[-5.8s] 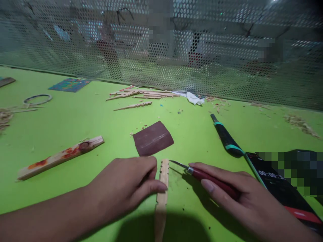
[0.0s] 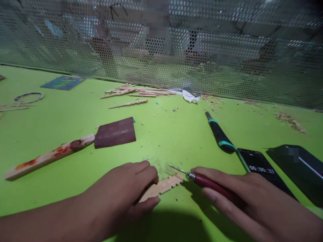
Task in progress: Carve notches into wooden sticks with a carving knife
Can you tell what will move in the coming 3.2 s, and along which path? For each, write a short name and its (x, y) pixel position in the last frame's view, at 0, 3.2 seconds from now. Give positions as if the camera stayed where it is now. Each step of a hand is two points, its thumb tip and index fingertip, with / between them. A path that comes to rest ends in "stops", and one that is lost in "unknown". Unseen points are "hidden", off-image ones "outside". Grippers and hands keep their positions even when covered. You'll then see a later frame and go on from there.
notched, pointed wooden stick: (145, 196) (156, 199)
left hand: (157, 198)/(153, 192) (156, 200)/(173, 170)

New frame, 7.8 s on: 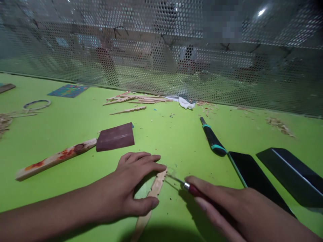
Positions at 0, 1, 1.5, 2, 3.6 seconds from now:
red-handled carving knife: (196, 192) hidden hidden (186, 200) (185, 198)
notched, pointed wooden stick: (151, 200) (165, 207) (164, 205) (164, 205) (169, 206)
left hand: (154, 203)/(166, 170) (156, 199)/(150, 184) (158, 199)/(149, 182) (157, 202)/(148, 183) (153, 203)/(145, 183)

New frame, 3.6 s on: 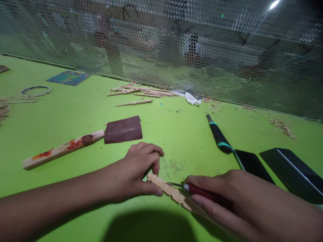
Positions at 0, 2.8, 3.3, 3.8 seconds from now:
red-handled carving knife: (197, 192) hidden hidden (202, 198)
notched, pointed wooden stick: (180, 198) (176, 176) (176, 172) (176, 170)
left hand: (164, 195)/(155, 176) (173, 209)/(175, 175) (179, 211)/(179, 171) (179, 212)/(185, 171)

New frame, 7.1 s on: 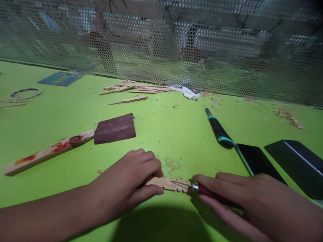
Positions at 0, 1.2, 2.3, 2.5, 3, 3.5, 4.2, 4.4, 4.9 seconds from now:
red-handled carving knife: (205, 192) (202, 190) (209, 163) (210, 158) (192, 167) (189, 168) (187, 170) (187, 170) (196, 161)
notched, pointed wooden stick: (154, 182) (153, 181) (153, 180) (150, 181) (147, 175) (156, 169) (158, 164) stops
left hand: (165, 190)/(157, 184) (165, 188)/(159, 184) (164, 187)/(158, 182) (159, 186)/(159, 180) (178, 168)/(168, 160) (188, 164)/(177, 170) (189, 165)/(174, 168) (188, 164)/(173, 168) (187, 161)/(176, 164)

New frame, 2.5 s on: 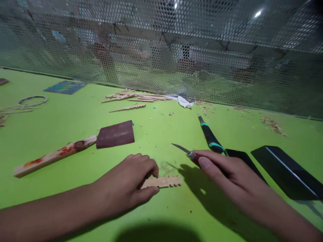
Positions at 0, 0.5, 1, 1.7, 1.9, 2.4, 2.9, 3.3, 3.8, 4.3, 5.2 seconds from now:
red-handled carving knife: (200, 161) (184, 169) (183, 170) (181, 173) (180, 173) (188, 164) (182, 171) (181, 172) (179, 170) (180, 167) (182, 170)
notched, pointed wooden stick: (148, 183) (145, 176) (152, 171) (155, 166) (154, 166) (154, 165) (154, 168) (155, 166) (154, 164) (154, 164) (154, 167)
left hand: (156, 187)/(155, 181) (171, 169)/(163, 163) (181, 166)/(171, 172) (181, 166)/(169, 170) (180, 166)/(168, 170) (179, 163)/(171, 167) (180, 169)/(172, 171) (181, 164)/(169, 171) (183, 161)/(169, 168) (183, 158)/(170, 166) (179, 167)/(174, 170)
right hand: (200, 164)/(190, 161) (178, 172)/(179, 174) (175, 173)/(181, 182) (175, 174)/(179, 180) (174, 174)/(179, 181) (179, 167)/(179, 166) (174, 174)/(180, 182) (175, 172)/(180, 182) (174, 173)/(176, 178) (175, 170)/(175, 171) (174, 173)/(177, 180)

